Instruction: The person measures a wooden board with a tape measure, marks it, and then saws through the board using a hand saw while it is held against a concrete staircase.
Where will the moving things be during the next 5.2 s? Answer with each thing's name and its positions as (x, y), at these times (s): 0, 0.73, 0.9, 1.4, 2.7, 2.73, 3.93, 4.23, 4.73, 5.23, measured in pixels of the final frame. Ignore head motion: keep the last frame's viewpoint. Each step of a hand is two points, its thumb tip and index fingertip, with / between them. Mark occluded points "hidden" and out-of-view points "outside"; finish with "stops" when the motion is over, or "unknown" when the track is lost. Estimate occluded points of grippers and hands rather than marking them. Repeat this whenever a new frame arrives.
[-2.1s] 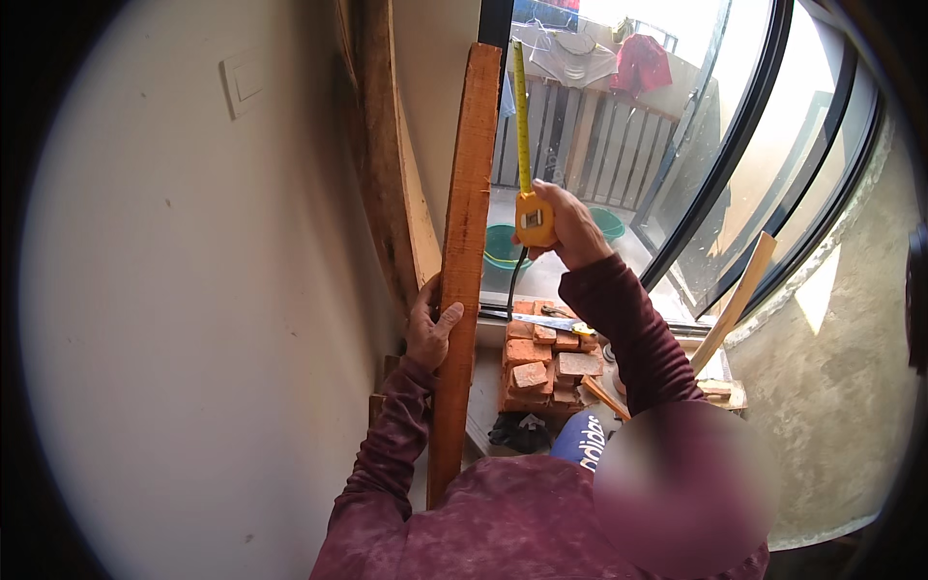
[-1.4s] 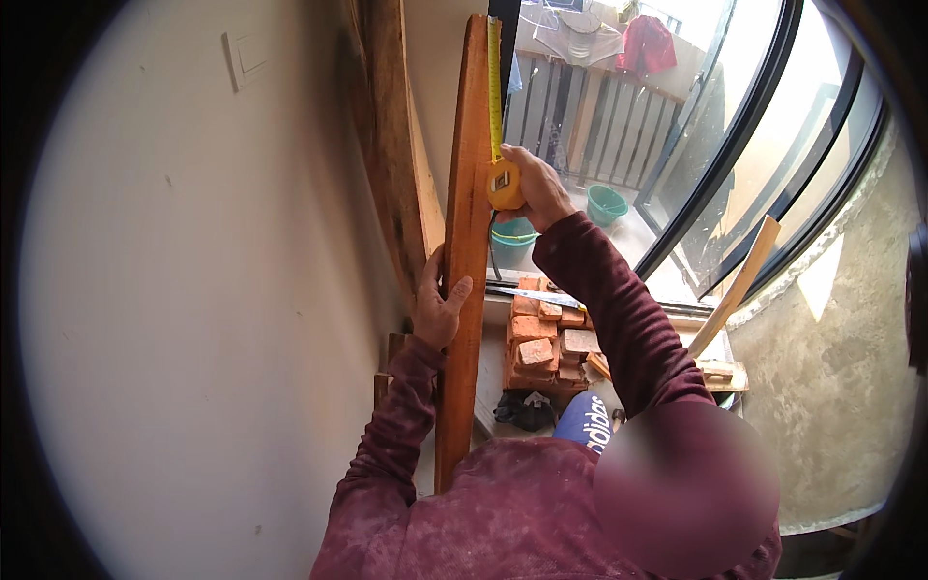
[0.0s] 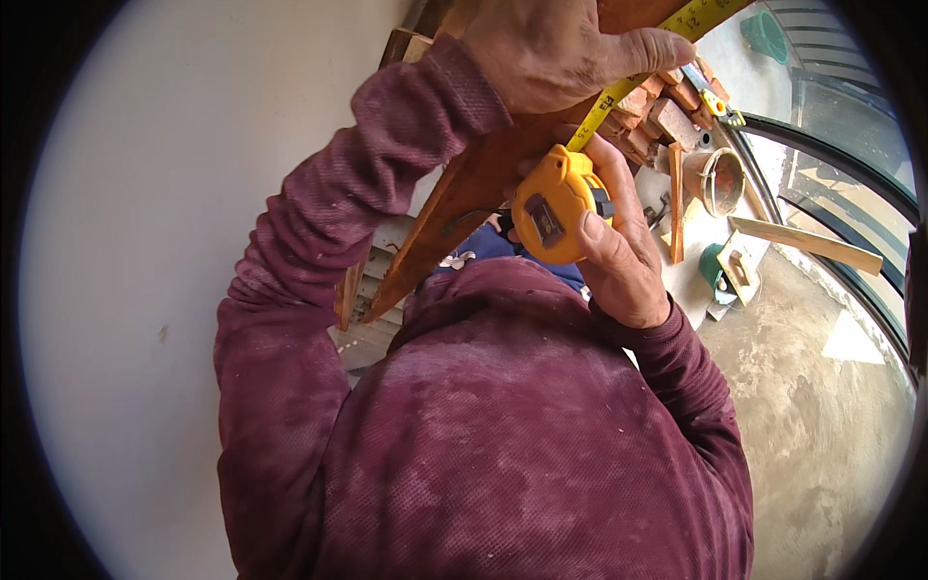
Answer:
long reddish-brown wooden board: (486, 167) (578, 119) (575, 134) (475, 158) (459, 146) (460, 144) (453, 142) (465, 153) (462, 145) (454, 139)
yellow tape measure: (560, 206) (586, 176) (580, 182) (497, 307) (436, 316) (436, 316) (417, 313) (413, 315) (412, 308) (519, 326)
left hand: (709, 83)/outside (707, 58)/outside (718, 87)/(670, 22) (692, 20)/outside (432, 190)/(451, 161) (434, 187)/(453, 161) (431, 165)/(453, 149) (439, 177)/(457, 160) (439, 167)/(453, 172) (424, 153)/(416, 162)
right hand: (583, 219)/(563, 144) (592, 239)/(551, 153) (590, 248)/(546, 146) (464, 282)/(520, 185) (444, 246)/(473, 189) (442, 247)/(475, 191) (420, 258)/(445, 219) (420, 260)/(443, 221) (420, 253)/(440, 220) (528, 280)/(566, 251)

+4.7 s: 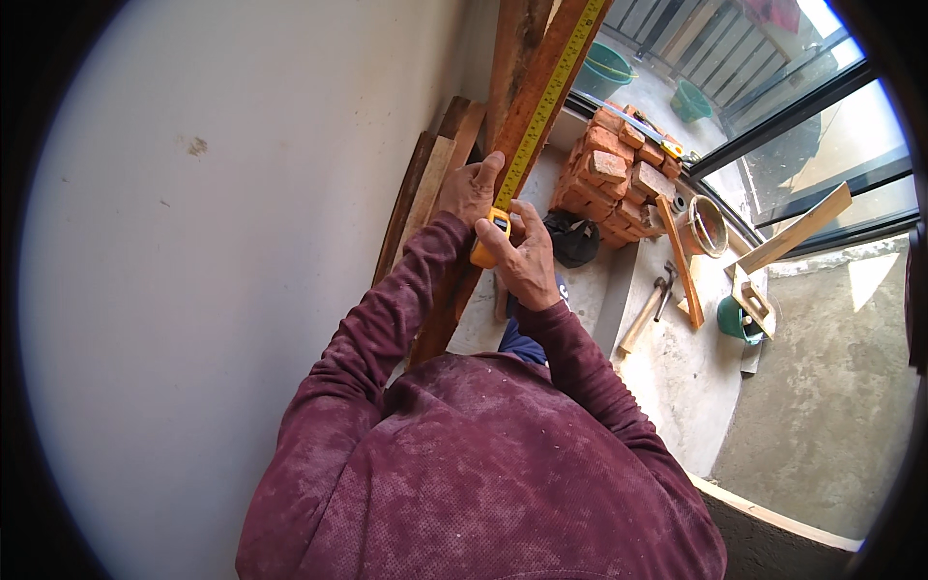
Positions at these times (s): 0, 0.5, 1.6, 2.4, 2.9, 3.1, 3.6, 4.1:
long reddish-brown wooden board: (510, 142) (500, 148) outside (514, 55) (549, 22) (533, 31) (543, 66) (587, 96)
yellow tape measure: (492, 236) (607, 258) (622, 151) stops
hand saw with yellow and black handle: (652, 136) (652, 136) (652, 136) (696, 119) (806, 25) (720, 27) (660, 139) (650, 159)
left hand: (496, 153)/(499, 187) (479, 150)/(464, 183) (445, 182)/(432, 208) (455, 193)/(448, 217) (465, 200)/(455, 229) (456, 182)/(450, 207) (482, 177)/(479, 200) (518, 181)/(518, 208)
right hand: (483, 227)/(496, 210) (594, 252)/(615, 232) (604, 166)/(614, 152) (717, 187)/(715, 181) (822, 140)/(812, 125) (795, 149)/(779, 136) (772, 213)/(747, 211) (746, 235)/(728, 225)

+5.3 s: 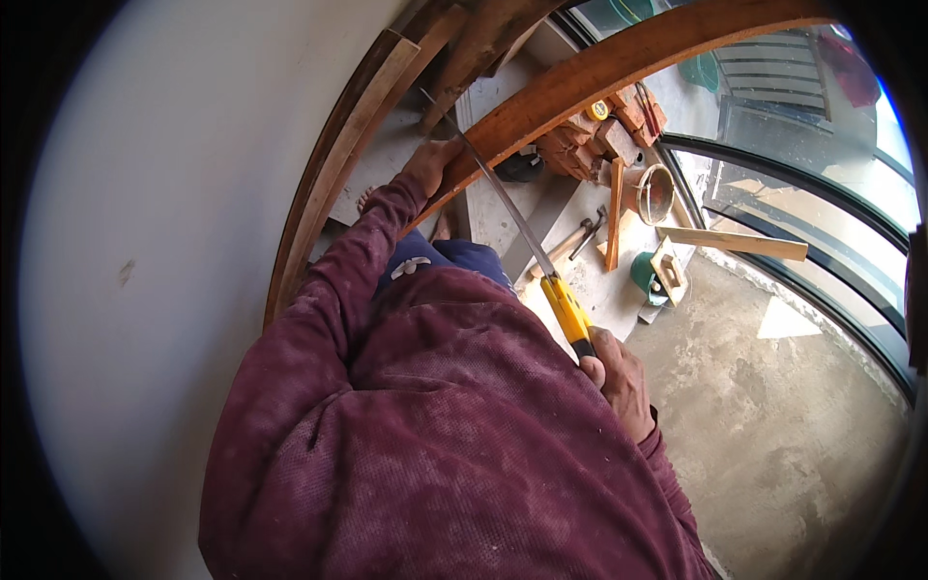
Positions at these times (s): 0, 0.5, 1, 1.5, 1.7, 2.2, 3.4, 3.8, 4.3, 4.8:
long reddish-brown wooden board: (558, 94) (559, 91) (562, 102) (553, 101) (531, 96) (569, 71) (423, 229) (432, 249) (436, 254) (481, 218)
hand saw with yellow and black handle: (529, 239) (507, 214) (503, 184) (484, 160) (505, 231) (469, 164) (575, 150) (619, 94) (613, 74) (524, 150)
left hand: (457, 139)/(465, 155) (457, 136)/(467, 154) (475, 131)/(481, 157) (469, 135)/(477, 156) (454, 137)/(464, 155) (421, 148)/(432, 152) (501, 158)/(493, 173) (525, 185)/(512, 198) (518, 193)/(507, 206) (452, 232)/(447, 236)
right hand: (572, 342)/(579, 328) (551, 317)/(563, 306) (538, 291)/(550, 285) (522, 256)/(537, 254) (554, 349)/(565, 339) (479, 268)/(496, 258) (642, 240)/(654, 226) (709, 159)/(707, 140) (711, 140)/(700, 134) (617, 184)/(601, 182)

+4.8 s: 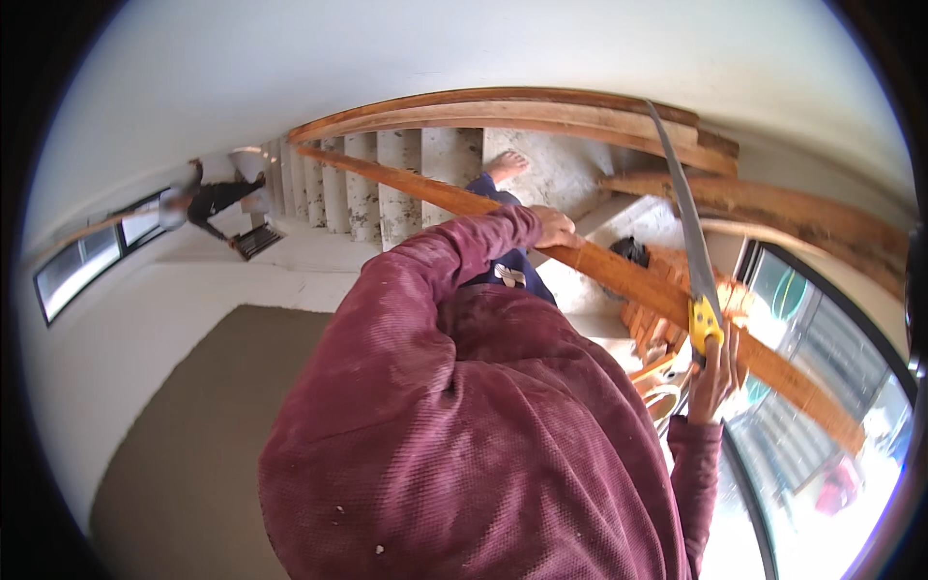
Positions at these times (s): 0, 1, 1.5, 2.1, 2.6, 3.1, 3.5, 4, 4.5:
long reddish-brown wooden board: (602, 264) (656, 239) (650, 261) (641, 250) (636, 247) (645, 250) (633, 252) (604, 235) (609, 230)
hand saw with yellow and black handle: (699, 268) (614, 251) (550, 239) (543, 231) (555, 206) (559, 209) (560, 209) (548, 225) (531, 233)
left hand: (580, 244)/(562, 241) (566, 188)/(554, 196) (568, 204)/(555, 213) (561, 201)/(571, 205) (565, 199)/(573, 203) (571, 202)/(577, 204) (563, 204)/(572, 208) (559, 199)/(569, 201) (570, 188)/(558, 192)
right hand: (715, 354)/(713, 341) (598, 333)/(598, 331) (510, 297)/(517, 302) (496, 278)/(504, 286) (503, 255)/(510, 264) (513, 256)/(520, 264) (512, 254)/(519, 264) (504, 265)/(510, 278) (484, 272)/(490, 288)

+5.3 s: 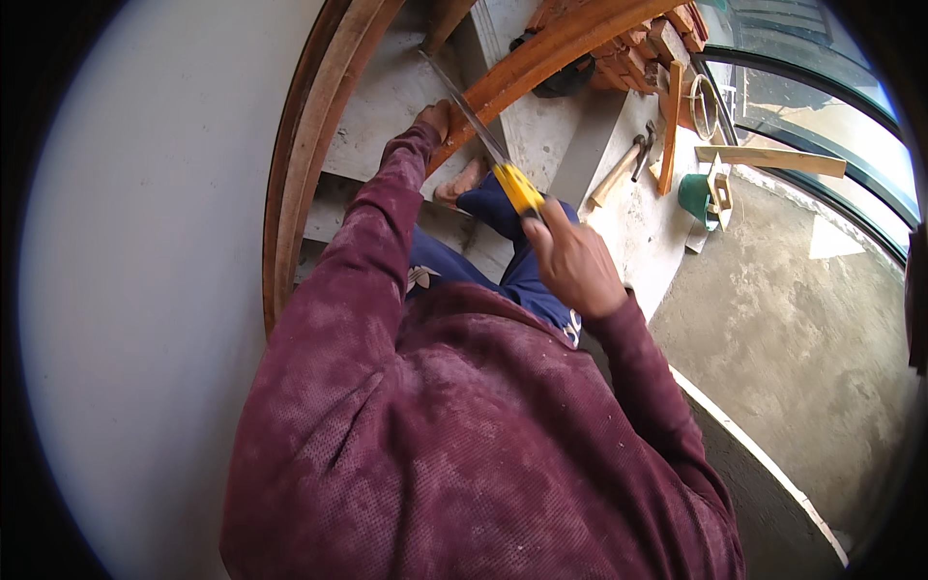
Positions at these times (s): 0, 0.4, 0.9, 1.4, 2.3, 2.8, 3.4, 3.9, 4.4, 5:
long reddish-brown wooden board: (522, 70) (515, 70) (512, 59) (523, 50) (466, 25) outside (445, 10) outside (441, 50) (526, 68)
hand saw with yellow and black handle: (490, 148) (487, 145) (501, 180) (518, 214) (468, 128) (420, 132) (373, 101) (358, 121) (434, 139) (507, 220)
left hand: (441, 106)/(436, 108) (442, 103)/(441, 106) (434, 105)/(432, 106) (437, 100)/(431, 106) (421, 163)/(425, 161) (421, 153)/(423, 153) (407, 123)/(409, 124) (374, 137)/(377, 136) (384, 138)/(392, 131) (430, 138)/(428, 131)
right hand: (526, 232)/(543, 226) (533, 233)/(550, 229) (550, 274)/(562, 259) (553, 293)/(564, 276) (465, 194)/(480, 186) (413, 179)/(418, 169) (543, 282)/(548, 292) (732, 324)/(730, 308) (461, 236)/(484, 182) (559, 331)/(564, 303)

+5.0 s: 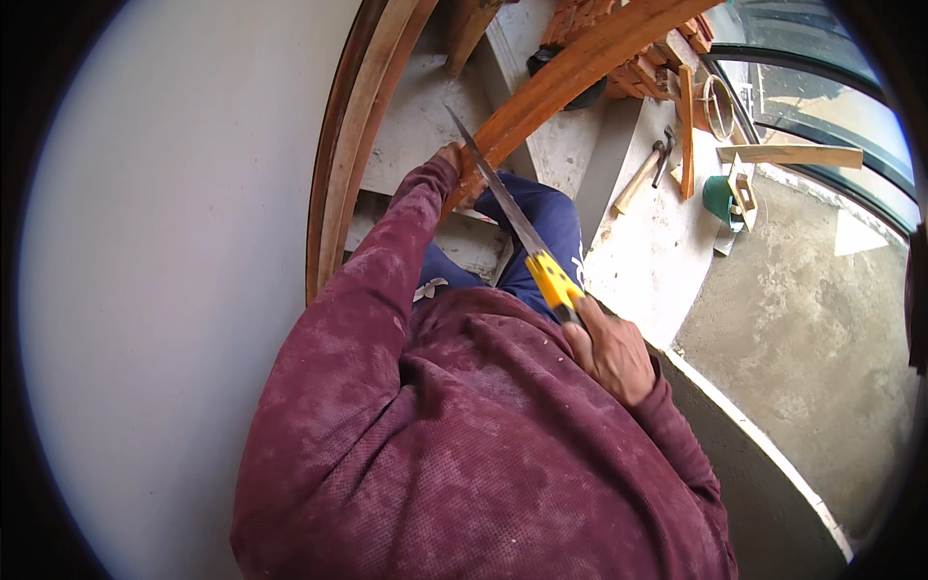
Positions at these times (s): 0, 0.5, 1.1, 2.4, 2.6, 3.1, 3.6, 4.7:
long reddish-brown wooden board: (551, 87) (550, 88) (521, 95) (515, 103) (539, 103) (489, 109) outside outside
hand saw with yellow and black handle: (525, 232) (514, 217) (524, 229) (525, 260) (475, 150) (449, 144) (467, 166) (399, 105)
left hand: (465, 155)/(464, 148) (471, 161)/(466, 150) (459, 143)/(457, 137) (457, 154)/(454, 141) (479, 149)/(474, 142) (456, 145)/(447, 142) (372, 105)/(416, 125) (369, 67)/(391, 84)
right hand: (567, 328)/(575, 304) (553, 313)/(561, 293) (560, 319)/(569, 295) (560, 359)/(568, 328) (497, 203)/(516, 203) (475, 195)/(486, 187) (489, 218)/(502, 193) (526, 319)/(526, 312)

